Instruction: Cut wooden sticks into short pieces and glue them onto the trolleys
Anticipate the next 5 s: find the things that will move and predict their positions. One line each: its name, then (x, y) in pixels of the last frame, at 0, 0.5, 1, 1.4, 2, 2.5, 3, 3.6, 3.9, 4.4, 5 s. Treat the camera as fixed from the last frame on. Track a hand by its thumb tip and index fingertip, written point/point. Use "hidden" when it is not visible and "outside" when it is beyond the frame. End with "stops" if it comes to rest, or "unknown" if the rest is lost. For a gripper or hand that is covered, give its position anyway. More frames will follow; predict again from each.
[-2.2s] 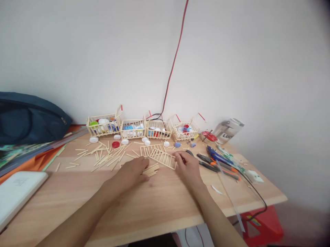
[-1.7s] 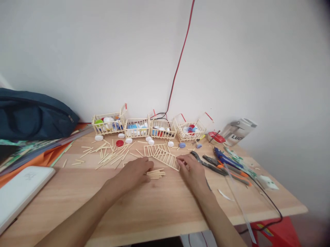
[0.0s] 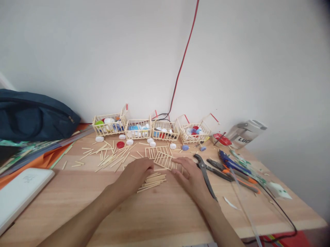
ladder-like wooden stick panel: (165, 161) (173, 164) (173, 164) (173, 164) (173, 164) (174, 166) (172, 167) (172, 163) (171, 163) stops
thin wooden stick: hidden (163, 166) (184, 163) (189, 165) (183, 163) (185, 169) (188, 169) (183, 168) (182, 167) (182, 167) (183, 170)
left hand: (151, 170)/(150, 176) (158, 170)/(157, 175) (156, 167)/(157, 170) (153, 162)/(154, 165) (155, 153)/(156, 154) (157, 153)/(158, 155) (154, 156)/(153, 155) (153, 163)/(155, 164) (153, 163)/(157, 163) (156, 164)/(159, 162) (155, 160)/(157, 160)
right hand: (174, 170)/(172, 162) (170, 161)/(169, 165) (186, 153)/(184, 159) (189, 153)/(186, 159) (184, 162)/(186, 169) (185, 161)/(186, 167) (183, 158)/(183, 160) (180, 159)/(183, 160) (180, 160)/(182, 159) (179, 160)/(180, 159) (179, 162)/(178, 158)

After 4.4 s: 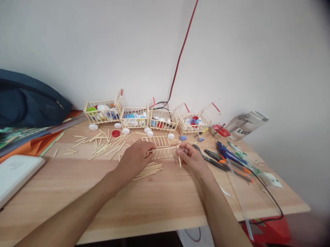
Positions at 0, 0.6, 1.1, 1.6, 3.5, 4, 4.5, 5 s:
ladder-like wooden stick panel: (163, 152) (164, 152) (163, 152) (159, 157) (151, 159) (161, 160) (172, 156) (172, 157)
thin wooden stick: (179, 156) (180, 159) (181, 160) (181, 159) (184, 159) (189, 158) stops
left hand: (153, 153)/(156, 152) (152, 149)/(154, 150) (152, 152)/(154, 152) (154, 148)/(154, 147) (145, 138)/(150, 136) (143, 140)/(147, 141) (144, 140)/(146, 142) (148, 144)/(147, 146)
right hand: (177, 150)/(178, 149) (177, 151)/(175, 148) (176, 151)/(174, 148) (177, 151)/(175, 148) (179, 147)/(182, 153) (182, 147)/(184, 152) stops

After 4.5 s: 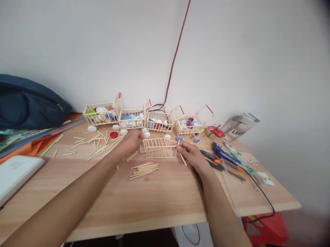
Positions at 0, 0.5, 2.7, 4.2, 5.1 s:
ladder-like wooden stick panel: (161, 152) (161, 153) (160, 144) (164, 140) (161, 138)
ladder-like wooden stick panel: (154, 144) (155, 145) (160, 142) (164, 137) (161, 135)
thin wooden stick: (183, 158) (183, 158) (175, 151) hidden hidden
left hand: (141, 141)/(142, 142) (145, 144)/(143, 146) (147, 144)/(151, 141) (151, 138)/(154, 135) (135, 148)/(140, 149)
right hand: (176, 147)/(178, 152) (177, 147)/(179, 153) (175, 142)/(174, 139) (178, 137)/(181, 143) (175, 136)/(177, 140)

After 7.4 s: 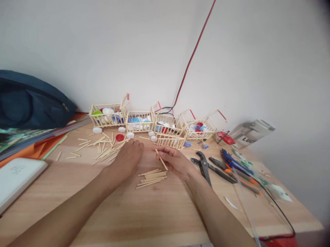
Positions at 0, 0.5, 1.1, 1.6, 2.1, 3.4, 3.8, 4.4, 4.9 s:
thin wooden stick: (161, 160) (164, 159) (163, 163) (163, 161) (161, 162) (154, 156) stops
stick trolley with blue wheels: (199, 130) (199, 130) (199, 130) (199, 130) (199, 130) (199, 130) (205, 131) (214, 133) (213, 132)
left hand: (135, 157)/(141, 155) (148, 150)/(147, 155) (155, 154)/(156, 156) (161, 153)/(158, 155) (162, 148)/(159, 152) (155, 144)/(150, 149) stops
right hand: (159, 154)/(155, 150) (160, 151)/(156, 149) (158, 153)/(157, 152) (159, 152)/(160, 150) (160, 151)/(161, 154) (215, 127)/(216, 133) (222, 127)/(221, 134) (232, 129)/(229, 135) (231, 125)/(230, 134)

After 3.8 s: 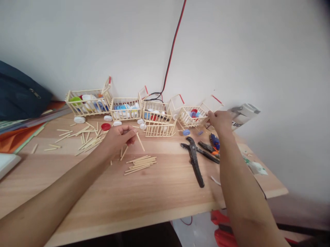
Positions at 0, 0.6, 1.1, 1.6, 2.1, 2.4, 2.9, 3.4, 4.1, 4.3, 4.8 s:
stick trolley with blue wheels: (193, 116) (202, 118) (201, 116) (195, 118) (191, 118) stops
right hand: (209, 112)/(209, 119) (219, 113)/(216, 120) (218, 109)/(217, 118) (212, 111)/(212, 119) (207, 112)/(207, 118) (205, 113)/(205, 119) (205, 114)/(205, 121) (204, 114)/(204, 122) (205, 117)/(204, 124) stops

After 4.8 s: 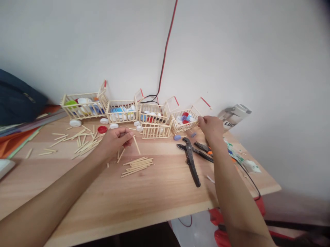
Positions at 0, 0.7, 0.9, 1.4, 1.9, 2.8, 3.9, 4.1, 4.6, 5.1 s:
thin wooden stick: (137, 145) (136, 144) (135, 140) (139, 148) (138, 149) (137, 147) (127, 154) stops
blue hot glue gun: (210, 144) (210, 144) (210, 144) (210, 144) (210, 144) (210, 144) (216, 144) (216, 145) (240, 133) (278, 130)
left hand: (139, 134)/(133, 139) (135, 131)/(134, 134) (133, 129)/(136, 133) (134, 138)/(138, 137) (137, 139)/(138, 137) (139, 137)/(139, 135) (133, 144)/(131, 141) stops
right hand: (200, 118)/(199, 124) (134, 143)/(137, 143) (133, 141)/(138, 143) (135, 144)/(139, 147) (135, 146)/(138, 148) (136, 143)/(139, 148) (218, 151)/(217, 145) (219, 151)/(219, 145) (241, 140)/(236, 142) (271, 140)/(263, 142)

